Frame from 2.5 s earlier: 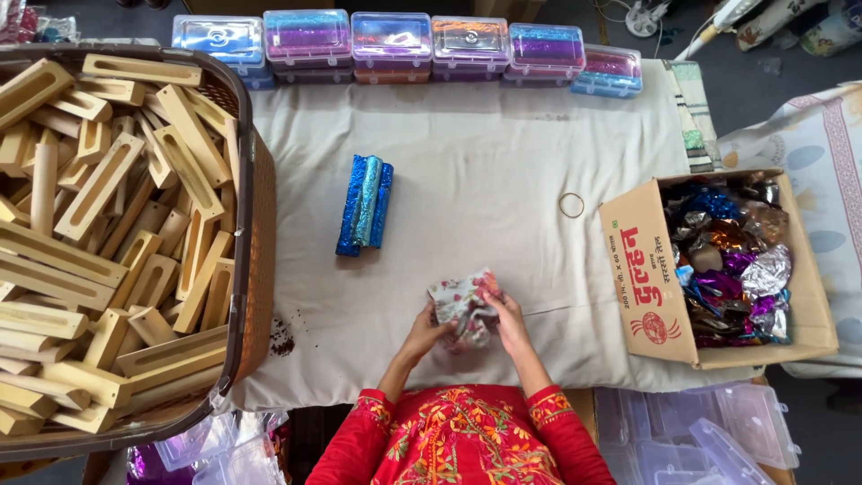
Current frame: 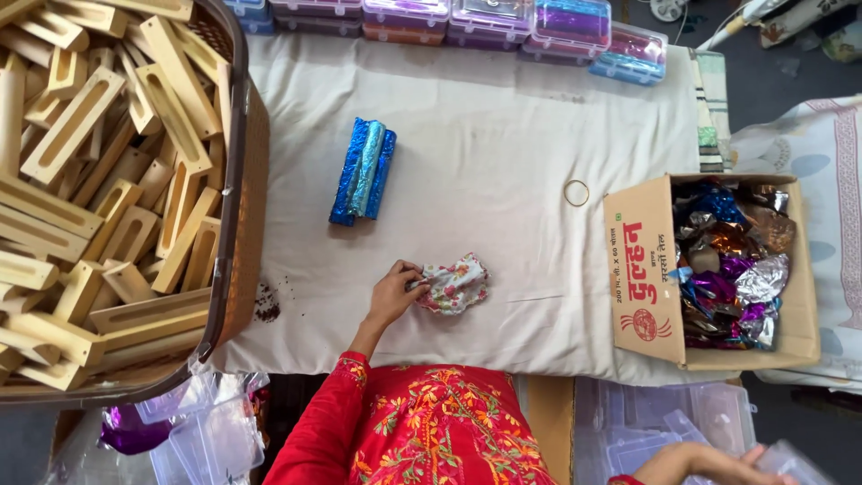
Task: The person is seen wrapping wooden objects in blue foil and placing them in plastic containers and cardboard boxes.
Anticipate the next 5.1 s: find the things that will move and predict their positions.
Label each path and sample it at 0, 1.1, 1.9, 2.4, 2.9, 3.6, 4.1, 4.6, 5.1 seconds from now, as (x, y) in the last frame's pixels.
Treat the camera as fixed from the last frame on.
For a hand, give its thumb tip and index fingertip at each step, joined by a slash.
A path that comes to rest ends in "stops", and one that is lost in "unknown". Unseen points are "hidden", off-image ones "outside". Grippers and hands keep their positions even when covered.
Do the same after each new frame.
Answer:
floral cloth rag: (453, 286) (468, 308) (497, 291) (523, 304) (532, 290) (486, 250) (475, 254) (451, 271) (438, 261)
clear hinged plastic box: (792, 466) (464, 244) (445, 273) (463, 268) (469, 295) (459, 247) (464, 239) stops
left hand: (427, 286)/(422, 282) (448, 303)/(442, 285) (407, 269)/(402, 265) (448, 328)/(454, 317) (450, 322)/(438, 272) (451, 300)/(431, 226) stops
right hand: (778, 474)/outside (464, 304)/(463, 292) (512, 276)/(506, 265) (537, 288)/(532, 282) (536, 282)/(537, 278) (490, 256)/(497, 246) (481, 264)/(477, 247) (467, 278)/(452, 272) (442, 269)/(435, 259)

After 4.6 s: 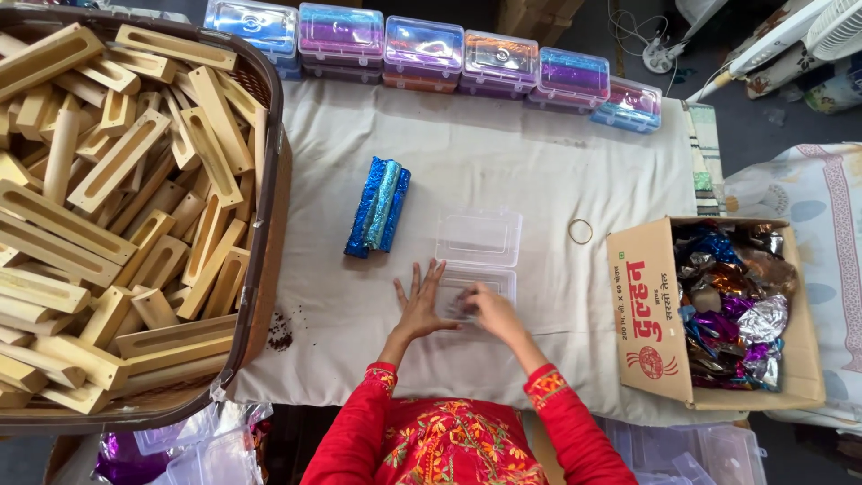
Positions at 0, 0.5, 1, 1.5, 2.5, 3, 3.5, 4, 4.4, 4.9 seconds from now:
floral cloth rag: (463, 304) (451, 294) (456, 284) (478, 297) (447, 289) (451, 296) (489, 286) (484, 287) (446, 296) (451, 302)
right hand: (479, 311)/(465, 305) (454, 301)/(447, 292) (458, 300)/(453, 282) (493, 309)/(483, 306) (453, 298)/(449, 278) (463, 306)/(454, 287) (490, 301)/(490, 289) (485, 298)/(483, 286) (454, 305)/(446, 285) (463, 312)/(458, 308)

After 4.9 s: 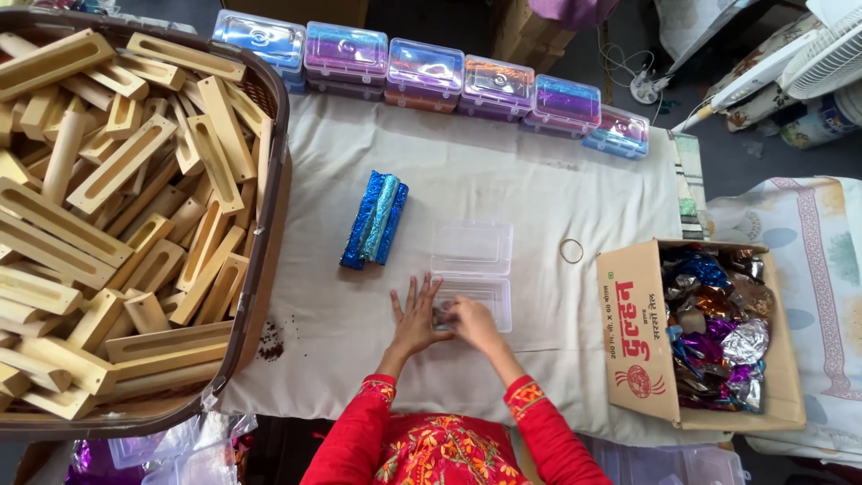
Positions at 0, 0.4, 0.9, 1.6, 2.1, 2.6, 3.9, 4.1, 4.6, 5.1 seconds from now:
floral cloth rag: (444, 314) (476, 300) (441, 313) (440, 307) (443, 310) (466, 300) (444, 312) (484, 311) (463, 291) (468, 314)
right hand: (456, 324)/(451, 320) (479, 304)/(484, 297) (439, 315)/(441, 307) (450, 311)/(440, 305) (454, 320)/(444, 314) (464, 302)/(466, 294) (455, 318)/(446, 315) (495, 314)/(486, 314) (453, 309)/(442, 285) (485, 313)/(485, 300)

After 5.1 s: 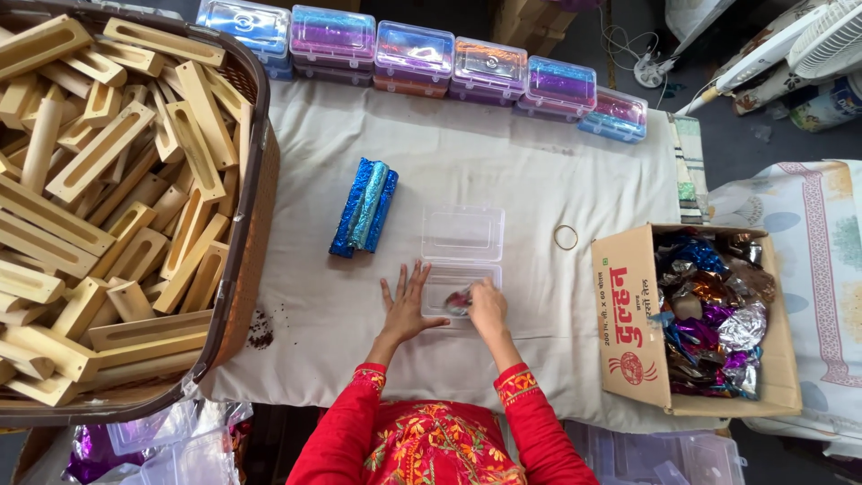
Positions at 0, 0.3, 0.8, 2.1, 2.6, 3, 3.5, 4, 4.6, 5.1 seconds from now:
floral cloth rag: (461, 300) (431, 305) (449, 278) (460, 299) (469, 288) (438, 279) (455, 302) (470, 289) (431, 303) (580, 257)
right hand: (478, 299)/(478, 286) (435, 304)/(431, 299) (454, 287)/(450, 271) (470, 295)/(466, 292) (474, 296)/(463, 286) (440, 294)/(430, 279) (460, 309)/(456, 308) (476, 290)/(472, 278) (431, 305)/(428, 298) (550, 272)/(580, 259)

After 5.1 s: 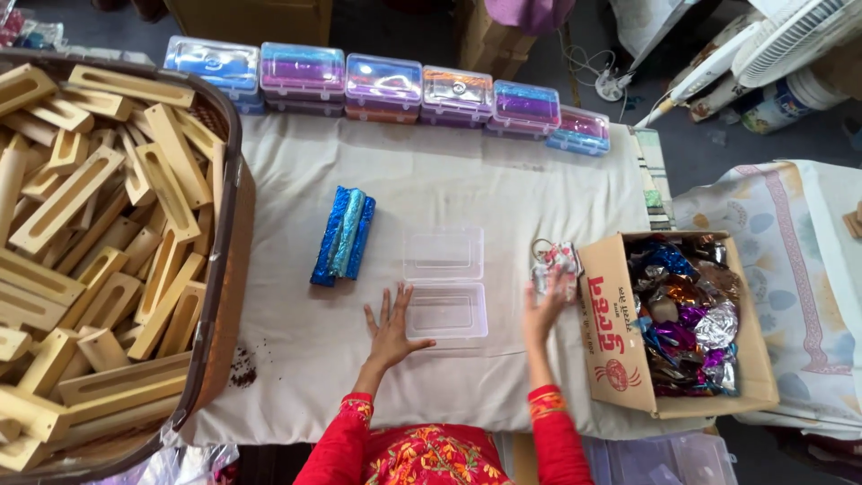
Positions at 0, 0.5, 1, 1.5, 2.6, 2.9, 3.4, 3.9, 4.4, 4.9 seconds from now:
light blue foil-wrapped stick: (347, 233) (347, 233) (346, 226) (347, 234) (449, 315) (450, 317) (451, 318) (443, 321) (444, 324) (439, 327)
left hand: (436, 345)/(409, 284) (415, 326)/(392, 286) (349, 248)/(315, 227) (344, 258)/(306, 236) (427, 326)/(428, 309) (427, 326)/(430, 313) (424, 322)/(431, 314) (467, 349)/(465, 306) (469, 347)/(473, 317) (464, 346)/(467, 319)
right hand: (528, 283)/(556, 267) (441, 311)/(457, 281) (443, 309)/(457, 279) (445, 311)/(458, 281) (479, 317)/(482, 302) (475, 315)/(477, 306) (483, 313)/(478, 304) (482, 336)/(480, 307) (480, 335)/(484, 314) (480, 330)/(484, 314)

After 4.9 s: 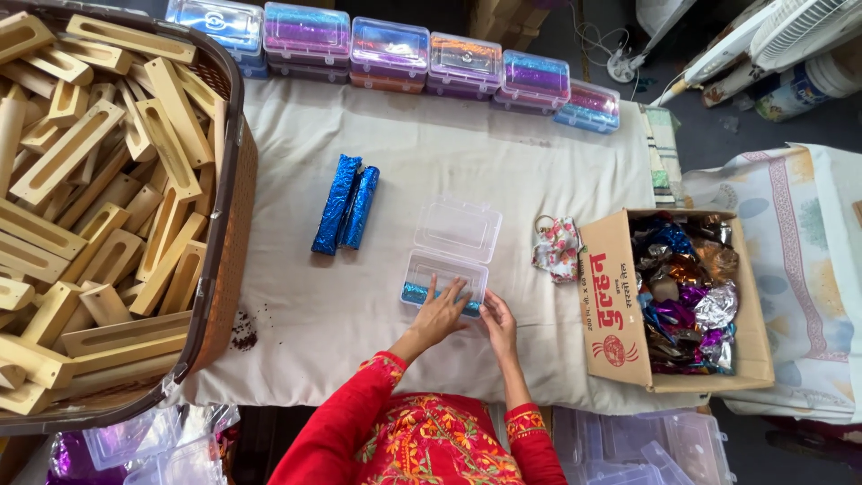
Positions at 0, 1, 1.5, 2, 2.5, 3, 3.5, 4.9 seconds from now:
dark blue foil-wrapped stick: (360, 207) (360, 207) (365, 196) (368, 200) (372, 210) (381, 232) (372, 246) (431, 292)
left hand: (466, 319)/(470, 292) (400, 293)/(390, 276) (368, 217)/(352, 196) (377, 219)/(353, 191) (370, 221)/(368, 209) (381, 246)/(387, 223) (372, 250)/(365, 234) (425, 302)/(430, 280)
right hand: (482, 304)/(487, 288) (499, 292)/(494, 281) (506, 287)/(496, 282) (505, 286)/(495, 282) (503, 289)/(494, 285) (500, 291)/(492, 286) (501, 293)/(493, 288) (432, 304)/(436, 281)

